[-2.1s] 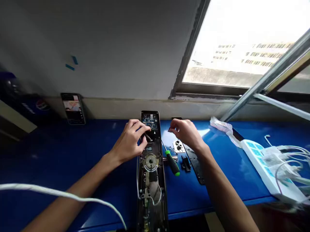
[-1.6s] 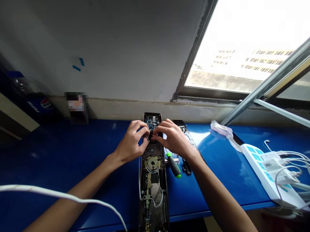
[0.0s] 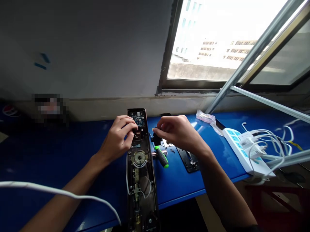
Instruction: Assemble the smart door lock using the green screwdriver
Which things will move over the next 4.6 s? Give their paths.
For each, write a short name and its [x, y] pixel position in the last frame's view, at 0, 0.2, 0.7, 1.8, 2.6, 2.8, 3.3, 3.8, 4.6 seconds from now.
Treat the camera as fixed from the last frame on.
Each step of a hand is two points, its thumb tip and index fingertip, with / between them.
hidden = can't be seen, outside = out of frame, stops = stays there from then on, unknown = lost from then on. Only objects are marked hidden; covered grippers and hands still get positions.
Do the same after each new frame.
small black plastic bracket: [156, 139] [133, 133] [130, 135] [135, 138] hidden hidden hidden hidden hidden
thin white lock cable with connector: [127, 168] [127, 168] [127, 168] [127, 168] [127, 168] [127, 168] [123, 166] [115, 162] [118, 157]
left hand: [132, 130]/[139, 131] [124, 132]/[131, 130] [126, 134]/[134, 129] [124, 128]/[131, 127] [117, 125]/[123, 124] [118, 131]/[123, 129] [129, 144]/[130, 133] [123, 130]/[124, 128] [127, 129]/[125, 122]
right hand: [153, 130]/[158, 134] [136, 131]/[142, 133] [134, 136]/[138, 138] [137, 142]/[137, 137] [133, 132]/[133, 134] [129, 130]/[130, 131] [134, 129]/[132, 130] [129, 129]/[129, 130] [138, 128]/[129, 124]

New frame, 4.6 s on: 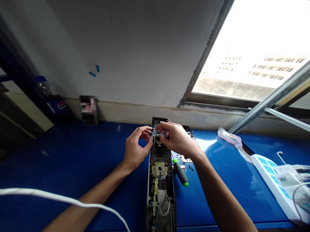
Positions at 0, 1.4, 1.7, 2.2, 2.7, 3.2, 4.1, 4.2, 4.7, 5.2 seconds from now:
thin white lock cable with connector: [150, 164] [149, 159] [150, 159] [150, 158] [149, 159] [150, 159] stops
right hand: [164, 137]/[155, 132] [167, 134]/[165, 140] [165, 138]/[159, 138] [157, 138]/[152, 137] [155, 135]/[152, 138] [155, 133]/[152, 135] [158, 135]/[153, 136] [157, 135]/[153, 137] [157, 136]/[152, 132] [158, 136]/[151, 132]

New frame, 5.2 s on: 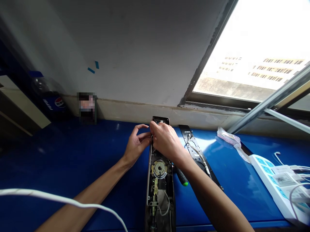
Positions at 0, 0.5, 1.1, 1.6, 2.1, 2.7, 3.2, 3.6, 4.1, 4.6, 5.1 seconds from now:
thin white lock cable with connector: [151, 160] [151, 160] [152, 164] [153, 166] [154, 166] [153, 162] stops
left hand: [155, 138]/[147, 128] [154, 143]/[149, 131] [153, 161]/[147, 142] [155, 178]/[152, 150] [155, 193]/[152, 161] [156, 193]/[153, 161] [160, 169]/[165, 163] [168, 159]/[174, 159] [169, 127]/[174, 125] [165, 125]/[167, 123] [164, 129]/[167, 126]
right hand: [158, 135]/[151, 131] [155, 136]/[152, 137] [159, 148]/[153, 148] [161, 178]/[155, 177] [163, 221]/[167, 221] [164, 219]/[170, 226] [181, 163]/[178, 162] [173, 156]/[174, 155] [173, 136]/[176, 132] [170, 137]/[171, 135] [169, 138]/[171, 138]

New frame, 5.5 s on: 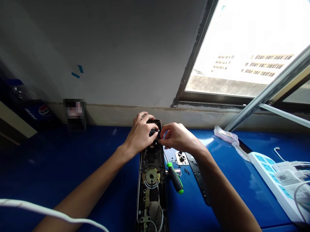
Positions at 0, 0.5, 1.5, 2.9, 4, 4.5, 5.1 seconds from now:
left hand: [156, 131]/[158, 131] [156, 132]/[158, 130] [155, 132]/[159, 129] [155, 140]/[159, 137] [154, 152]/[155, 158] [155, 154]/[156, 160] [156, 171]/[160, 176]
right hand: [163, 142]/[162, 140] [165, 144]/[160, 144] [163, 139]/[165, 139] [165, 147]/[164, 141] [167, 153]/[168, 150] [166, 153]/[168, 150] [169, 176]/[174, 173]

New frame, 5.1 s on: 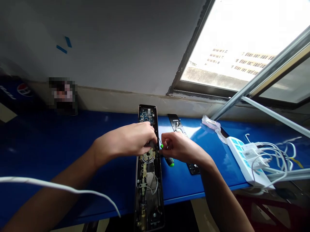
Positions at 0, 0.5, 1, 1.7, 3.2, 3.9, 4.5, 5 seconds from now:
left hand: [152, 148]/[156, 153] [152, 159]/[158, 162] [154, 167]/[158, 173] [143, 136]/[147, 137] [146, 117]/[143, 119] [147, 123]/[144, 124] [147, 120]/[143, 107] [145, 127]/[145, 111]
right hand: [163, 153]/[167, 150] [162, 165]/[169, 163] [162, 190]/[168, 184] [165, 154]/[166, 154] [151, 120]/[153, 119] [152, 114]/[149, 114] [160, 116]/[149, 119] [148, 121]/[144, 122]

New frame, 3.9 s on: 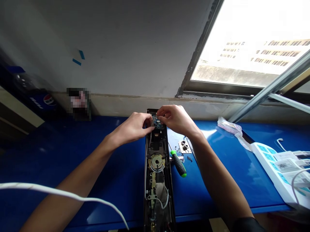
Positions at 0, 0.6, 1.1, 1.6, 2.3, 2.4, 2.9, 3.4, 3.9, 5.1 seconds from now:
left hand: [155, 128]/[152, 129] [155, 125]/[151, 111] [153, 132]/[153, 115] stops
right hand: [161, 118]/[157, 118] [169, 120]/[157, 124] [156, 126]/[152, 127] [153, 123]/[153, 123] [151, 122]/[152, 123] [152, 123]/[152, 123] [153, 122]/[152, 122] [152, 122]/[152, 122] [155, 122]/[153, 123] [152, 122]/[153, 122]

